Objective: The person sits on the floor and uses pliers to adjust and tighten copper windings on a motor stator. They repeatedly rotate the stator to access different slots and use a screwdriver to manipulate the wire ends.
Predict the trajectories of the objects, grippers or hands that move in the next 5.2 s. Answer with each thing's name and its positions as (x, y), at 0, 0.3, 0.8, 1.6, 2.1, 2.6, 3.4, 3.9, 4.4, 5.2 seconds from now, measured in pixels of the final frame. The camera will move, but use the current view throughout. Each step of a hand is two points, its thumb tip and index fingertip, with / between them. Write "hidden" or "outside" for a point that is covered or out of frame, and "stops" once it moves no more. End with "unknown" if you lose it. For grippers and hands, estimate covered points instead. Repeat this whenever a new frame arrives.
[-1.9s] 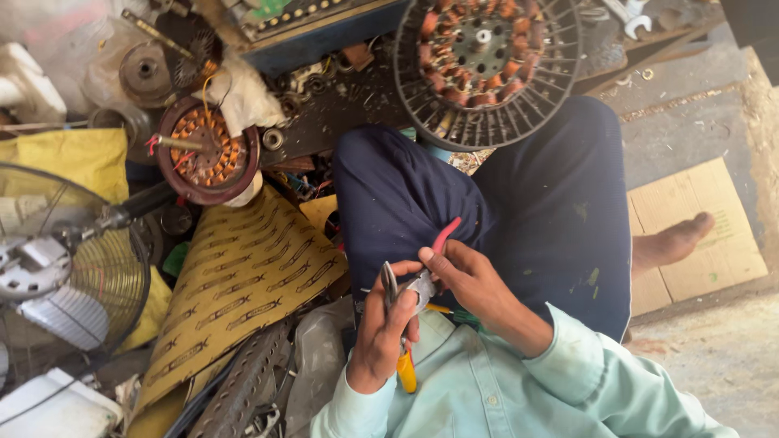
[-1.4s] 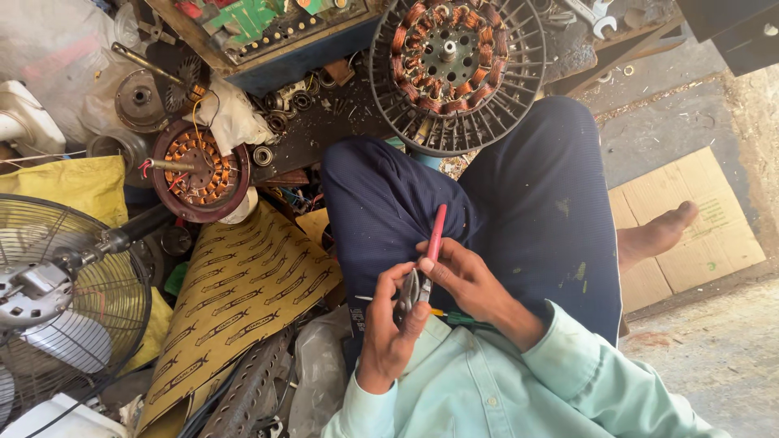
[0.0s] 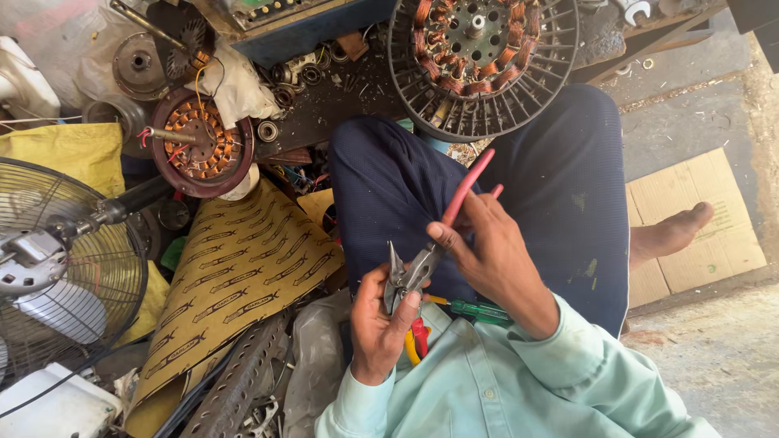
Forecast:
red-handled pliers: (443, 234) (438, 235) (426, 242) (435, 248) (434, 247) (437, 246) (443, 252) (434, 248) (426, 246) (376, 238)
tin snips with red and yellow handles: (407, 309) (410, 305) (398, 305) (396, 308) (395, 308) (398, 305) (396, 327) (423, 309) (489, 236) (463, 200)
left hand: (415, 295)/(405, 266) (422, 291)/(409, 264) (390, 282)/(393, 256) (357, 270)/(390, 251) (372, 266)/(384, 245) (377, 263)/(388, 243) (367, 284)/(389, 253) (417, 322)/(404, 251) (463, 334)/(367, 267) (382, 289)/(345, 256)
right hand: (430, 228)/(452, 220) (421, 233)/(447, 204) (438, 270)/(442, 216) (447, 275)/(452, 230) (453, 267)/(460, 199) (475, 247)/(454, 201) (453, 266)/(452, 219) (416, 306)/(403, 288) (420, 331)/(396, 304) (444, 264)/(450, 223)

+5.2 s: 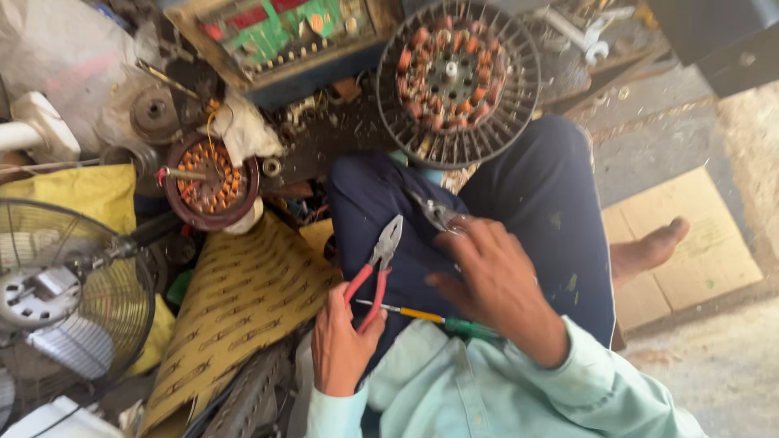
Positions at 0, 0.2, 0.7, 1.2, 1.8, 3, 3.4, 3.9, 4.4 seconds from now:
red-handled pliers: (376, 268) (376, 271) (392, 257) (378, 259) (373, 265) (355, 252) stops
tin snips with red and yellow handles: (453, 226) (454, 244) (462, 240) (439, 242) (436, 247) (426, 224) (429, 224) (426, 223) (422, 226)
left hand: (383, 316)/(348, 285) (374, 274)/(346, 248) (374, 280)/(359, 261) (390, 286)/(362, 289) (380, 285)/(359, 291) (367, 273)/(350, 269) (364, 286)/(351, 257) (367, 260)/(336, 252) (366, 255)/(341, 258)
right hand: (439, 286)/(442, 248) (468, 261)/(474, 242) (458, 258)/(470, 249) (452, 292)/(448, 243) (445, 280)/(446, 251) (446, 274)/(434, 233) (454, 270)/(433, 228) (458, 269)/(428, 224) (454, 334)/(457, 308)

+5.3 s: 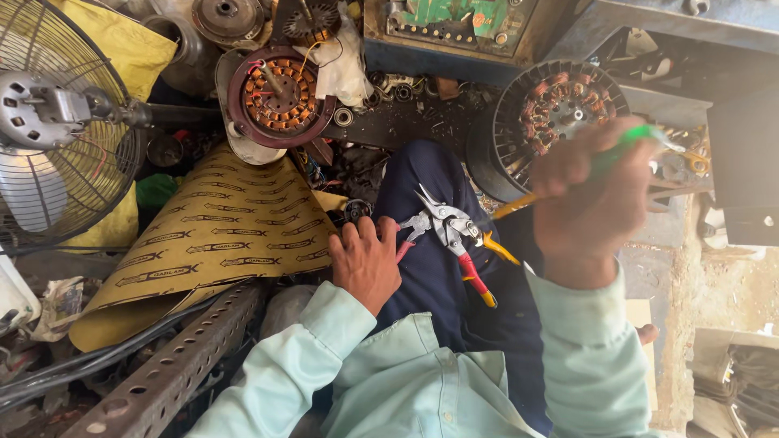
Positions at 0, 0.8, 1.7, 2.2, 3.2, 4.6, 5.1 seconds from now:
green-handled screwdriver with yellow shaft sleeve: (548, 190) (514, 220) (490, 215) (490, 199) (495, 200) (563, 177) (527, 207)
right hand: (672, 141)/(606, 149) (615, 226)/(550, 244) (516, 235)/(512, 214) (514, 224)/(532, 183) (518, 211)/(528, 184) (594, 224)/(609, 196) (557, 211)/(601, 198)

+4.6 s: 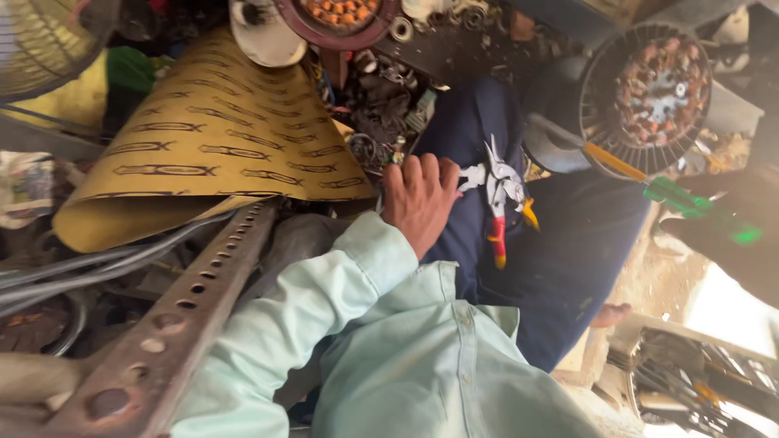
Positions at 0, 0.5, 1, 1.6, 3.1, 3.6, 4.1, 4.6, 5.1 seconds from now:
green-handled screwdriver with yellow shaft sleeve: (643, 181) (631, 202) (622, 221) (616, 228) (610, 192) (601, 196) (590, 219) (574, 247) (512, 285)
right hand: (651, 236)/(670, 212) (646, 214)/(697, 213) (622, 231)/(676, 220) (618, 246)/(669, 236) (648, 200)/(638, 187) (613, 215)/(618, 185) (591, 217)/(606, 236) (562, 267)/(571, 245) (521, 220)/(551, 182)

